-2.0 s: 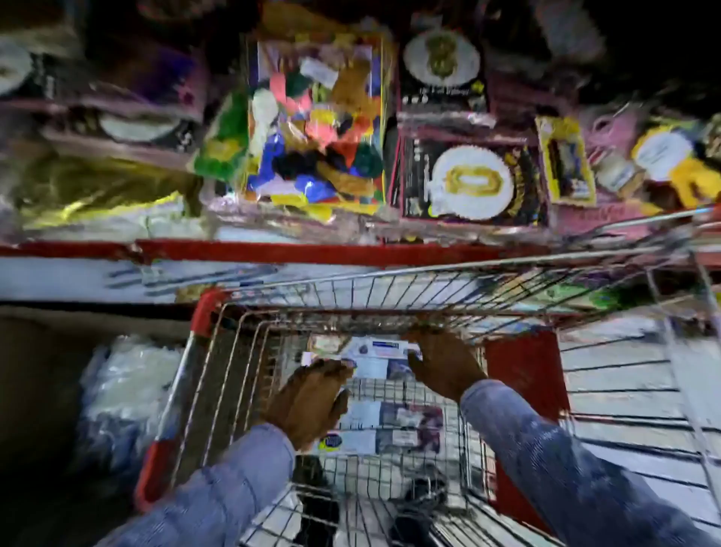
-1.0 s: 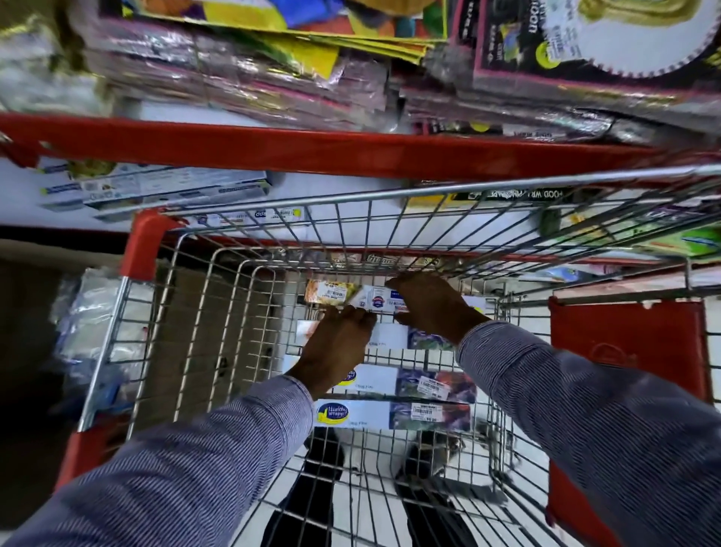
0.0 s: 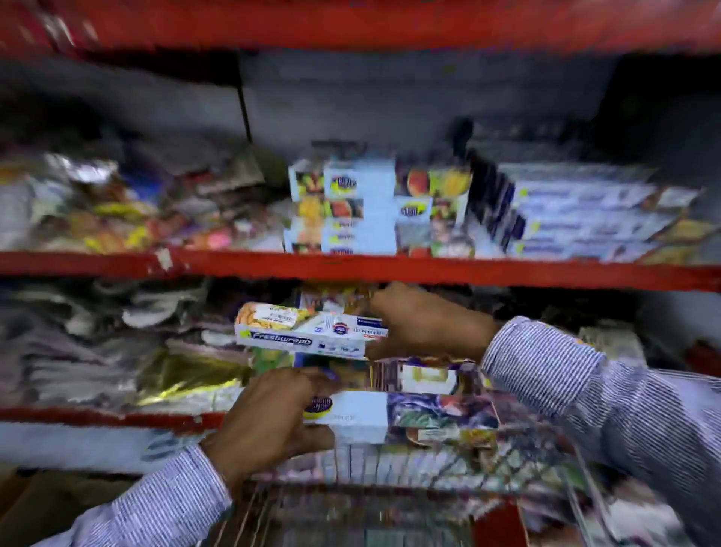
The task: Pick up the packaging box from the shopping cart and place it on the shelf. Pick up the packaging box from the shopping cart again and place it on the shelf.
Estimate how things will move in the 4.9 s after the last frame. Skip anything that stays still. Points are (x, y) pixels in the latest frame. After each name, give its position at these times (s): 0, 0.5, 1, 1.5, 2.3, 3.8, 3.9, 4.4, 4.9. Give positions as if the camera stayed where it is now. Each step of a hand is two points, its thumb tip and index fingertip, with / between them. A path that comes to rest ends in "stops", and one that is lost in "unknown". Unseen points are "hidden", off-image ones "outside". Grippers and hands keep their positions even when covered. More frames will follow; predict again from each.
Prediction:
Freshwrapp foil box: (358, 336) (379, 191) (376, 202) (377, 208) (376, 196) stops
light blue cling film box: (375, 417) (386, 258) (366, 243) (367, 242) (372, 216) (378, 217) stops
left hand: (335, 440)/(348, 381) (356, 263)/(366, 217) (341, 248)/(351, 209) (341, 247)/(352, 209) (355, 224)/(357, 193) (366, 280)/(361, 231) (363, 325)/(358, 276) outside/(334, 533) outside
right hand: (364, 352)/(368, 327) (393, 197)/(383, 161) (380, 204)/(371, 180) (383, 205)/(375, 185) (393, 196)/(395, 215) (400, 237)/(400, 203) (402, 278)/(403, 238) (390, 509)/(388, 481) outside

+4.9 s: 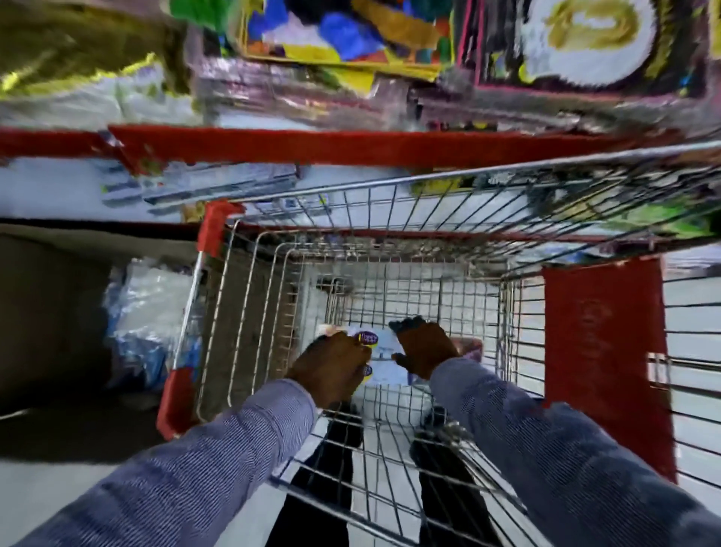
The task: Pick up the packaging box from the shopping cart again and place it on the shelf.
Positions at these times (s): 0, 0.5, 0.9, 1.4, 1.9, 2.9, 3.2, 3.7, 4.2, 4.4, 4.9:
light blue cling film box: (399, 343) (410, 315) (423, 254) hidden hidden hidden hidden hidden hidden hidden hidden
light blue cling film box: (394, 371) (391, 372) (396, 343) hidden hidden hidden hidden hidden hidden hidden hidden
left hand: (365, 366)/(363, 360) (361, 378)/(374, 353) (377, 357)/(385, 316) unknown
right hand: (397, 354)/(396, 324) (409, 330)/(408, 295) (414, 277)/(421, 226) unknown

